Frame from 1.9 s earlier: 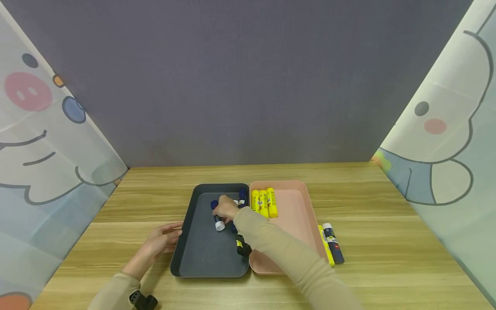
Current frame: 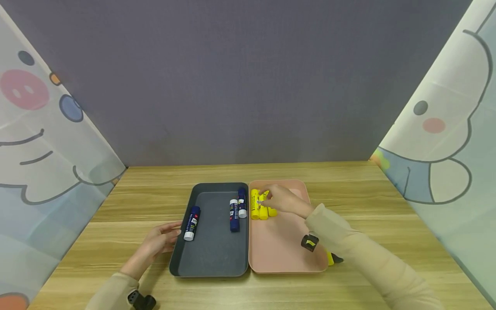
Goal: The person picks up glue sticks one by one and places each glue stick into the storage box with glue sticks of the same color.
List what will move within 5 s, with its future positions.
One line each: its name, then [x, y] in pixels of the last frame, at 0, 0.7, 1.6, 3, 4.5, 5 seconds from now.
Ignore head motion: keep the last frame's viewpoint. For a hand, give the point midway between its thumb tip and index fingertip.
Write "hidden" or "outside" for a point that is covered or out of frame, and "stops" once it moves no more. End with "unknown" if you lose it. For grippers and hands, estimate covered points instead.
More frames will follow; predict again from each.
right hand: [261, 202] [284, 202] [322, 208] [337, 234] [333, 236] [337, 230]

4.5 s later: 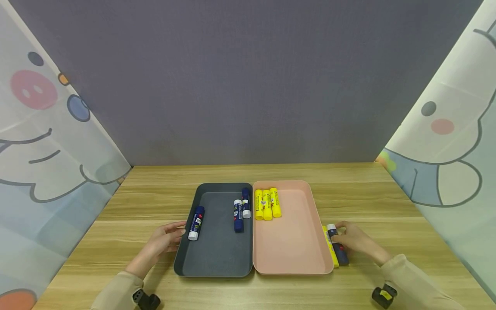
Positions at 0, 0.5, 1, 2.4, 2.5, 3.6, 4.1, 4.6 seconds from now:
dark blue glue stick with white base: [338, 245] [339, 239] [338, 229] [295, 211] [289, 210] [254, 210] [242, 210] [232, 214]
right hand: [338, 238] [343, 232] [341, 222] [292, 203] [286, 202] [250, 201] [238, 204] [226, 208]

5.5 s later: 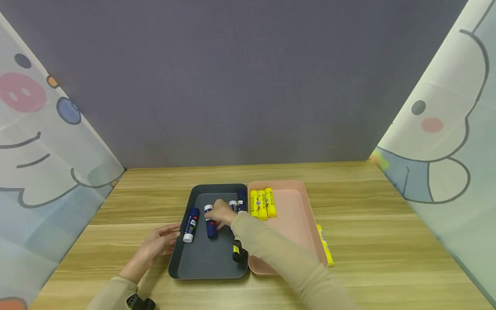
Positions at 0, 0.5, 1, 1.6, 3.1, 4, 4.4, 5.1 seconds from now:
dark blue glue stick with white base: [211, 221] [210, 222] [205, 223] [200, 224] stops
right hand: [205, 220] [204, 221] [203, 218] [209, 212] [268, 212] [305, 218] [320, 222] [327, 231]

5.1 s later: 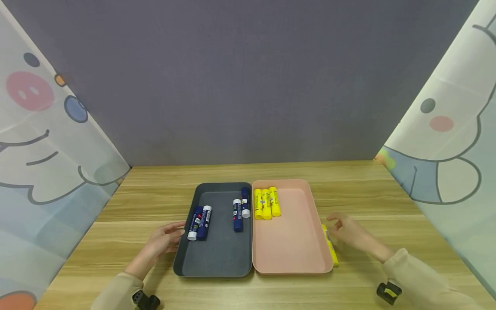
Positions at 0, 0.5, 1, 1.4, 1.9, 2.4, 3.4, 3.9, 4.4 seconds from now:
yellow glue stick: [331, 246] [331, 246] [332, 245] [332, 245] [335, 242] [336, 233] [322, 212] [310, 203] [300, 199]
right hand: [331, 231] [330, 236] [331, 239] [331, 239] [336, 235] [338, 225] [324, 204] [311, 196] [300, 191]

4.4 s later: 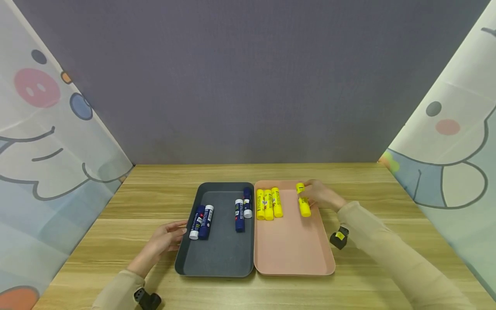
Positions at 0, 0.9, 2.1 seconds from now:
yellow glue stick: [303, 200] [292, 200] [290, 202]
right hand: [302, 192] [288, 192] [288, 199]

